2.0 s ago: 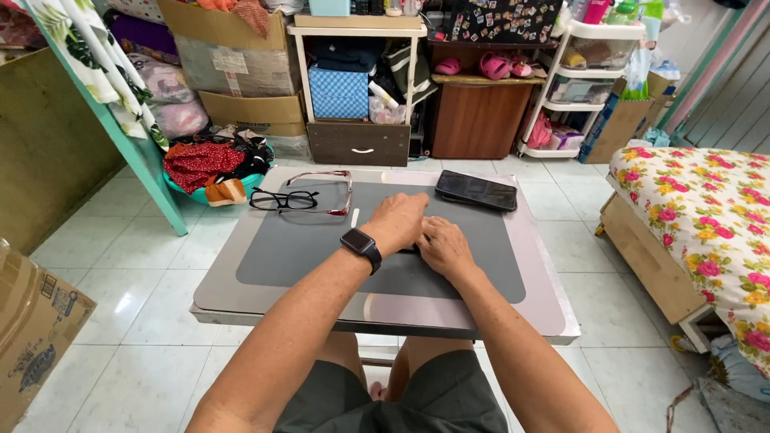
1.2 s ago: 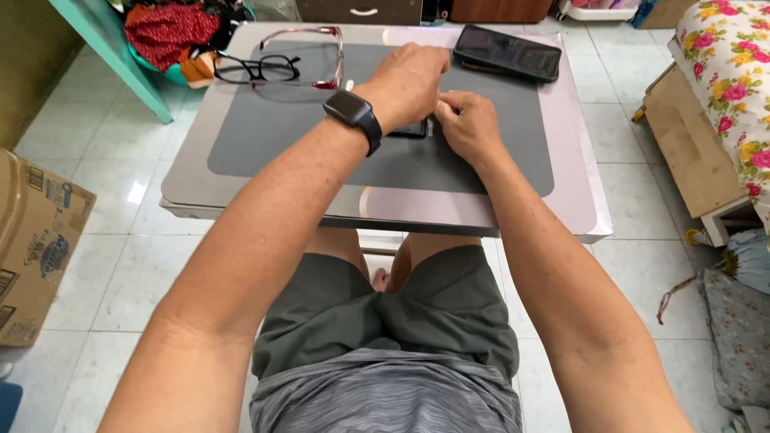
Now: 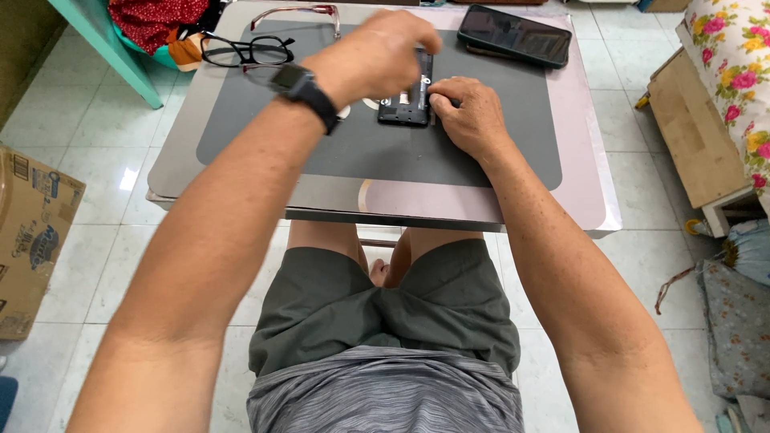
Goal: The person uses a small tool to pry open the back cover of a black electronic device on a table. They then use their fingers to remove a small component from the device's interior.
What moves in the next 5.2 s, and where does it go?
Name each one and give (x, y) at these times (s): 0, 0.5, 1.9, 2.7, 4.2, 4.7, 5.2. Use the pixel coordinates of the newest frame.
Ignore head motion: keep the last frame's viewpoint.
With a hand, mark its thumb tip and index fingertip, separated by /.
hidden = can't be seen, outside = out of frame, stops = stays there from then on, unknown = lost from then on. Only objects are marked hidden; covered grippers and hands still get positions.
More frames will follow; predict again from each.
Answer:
left hand: (397, 62)/(437, 56) (381, 65)/(411, 53) (409, 74)/(400, 71) (403, 70)/(420, 62) (411, 65)/(406, 75) (411, 72)/(401, 70) (393, 71)/(417, 61)
right hand: (439, 98)/(426, 96) (441, 99)/(425, 100) (418, 106)/(420, 87) stops

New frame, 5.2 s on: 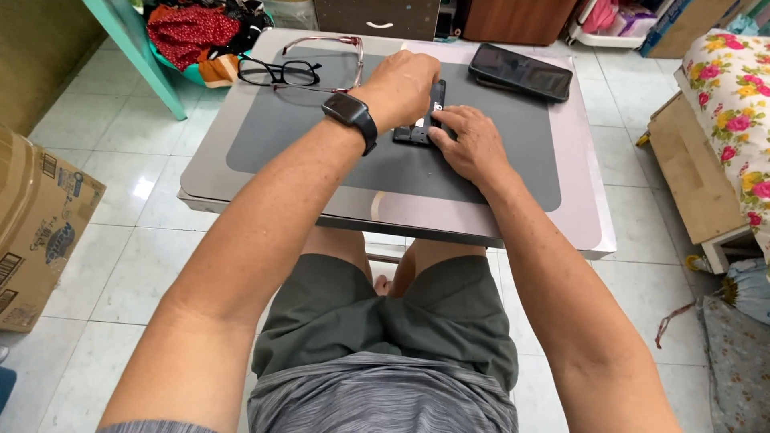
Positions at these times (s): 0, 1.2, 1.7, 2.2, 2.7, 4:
left hand: (410, 96)/(431, 88) (412, 104)/(408, 114) (436, 107)/(418, 101) (420, 95)/(412, 97) (421, 101)/(421, 97) (425, 103)/(438, 92)

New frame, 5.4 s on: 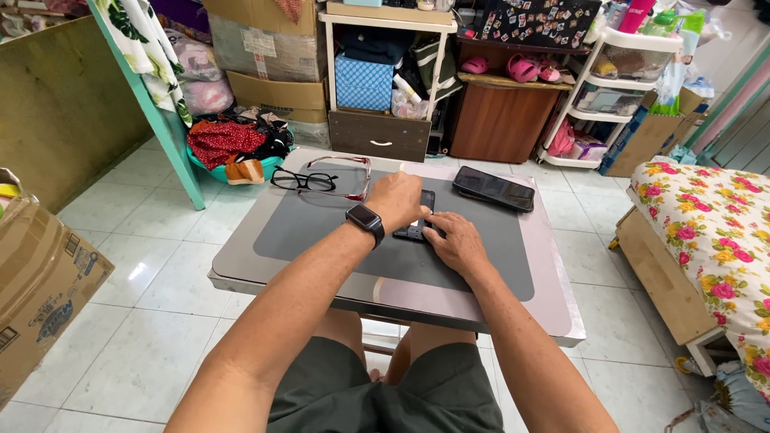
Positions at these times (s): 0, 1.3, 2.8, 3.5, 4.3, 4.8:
left hand: (428, 211)/(408, 200) (412, 206)/(405, 206) (421, 208)/(428, 202) (419, 208)/(425, 196) (414, 206)/(427, 193) (415, 203)/(421, 194)

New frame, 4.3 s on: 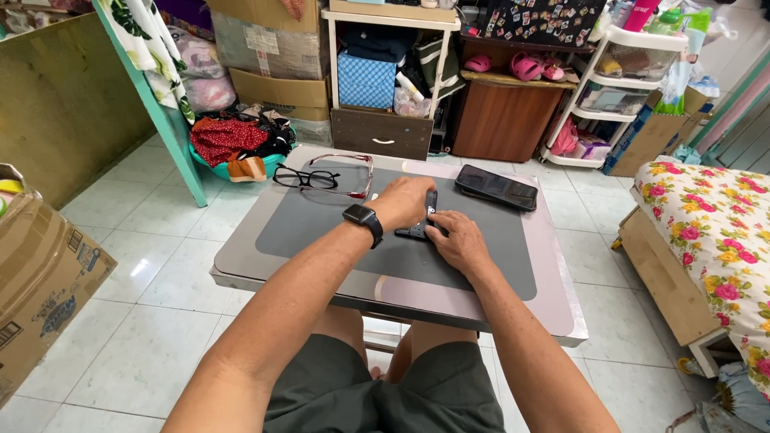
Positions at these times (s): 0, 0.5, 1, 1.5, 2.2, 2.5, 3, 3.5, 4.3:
small brass-colored screwdriver: hidden hidden hidden hidden (429, 201) hidden hidden hidden (412, 218)
left hand: (416, 205)/(429, 191) (417, 202)/(423, 192) (423, 204)/(424, 200) (419, 206)/(424, 204) (420, 201)/(432, 187) (425, 208)/(430, 188) (423, 206)/(420, 192) (407, 197)/(412, 204) (418, 192)/(411, 191)

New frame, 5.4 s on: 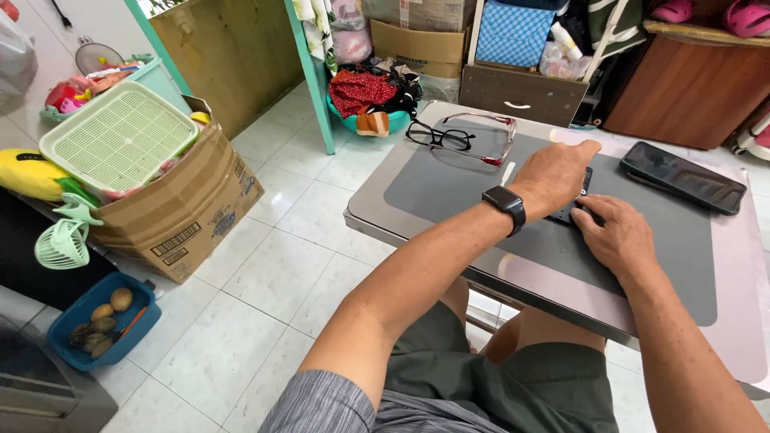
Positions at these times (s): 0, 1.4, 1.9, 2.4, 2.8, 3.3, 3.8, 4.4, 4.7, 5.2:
small brass-colored screwdriver: hidden (579, 178) (561, 186) (563, 186) (573, 181) (567, 187) (571, 188) (582, 193) stops
left hand: (558, 170)/(582, 165) (582, 173)/(601, 168) (570, 165)/(566, 161) (570, 166)/(570, 166) (572, 170)/(590, 167) (562, 169)/(566, 169) (573, 170)/(583, 172) (584, 173)/(602, 171) stops

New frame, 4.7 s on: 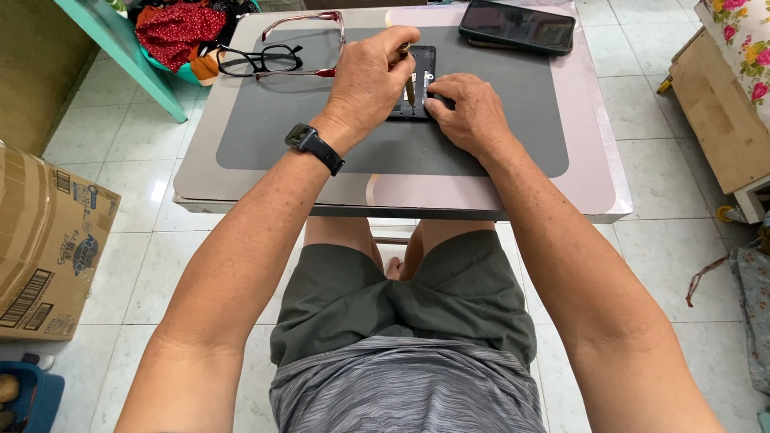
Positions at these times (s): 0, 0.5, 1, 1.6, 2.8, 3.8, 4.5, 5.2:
left hand: (406, 59)/(418, 46) (405, 61)/(416, 50) (409, 65)/(421, 57) (414, 54)/(410, 51) (424, 65)/(415, 49) (424, 83)/(430, 58) (431, 68)/(428, 56) (434, 75)/(429, 54)

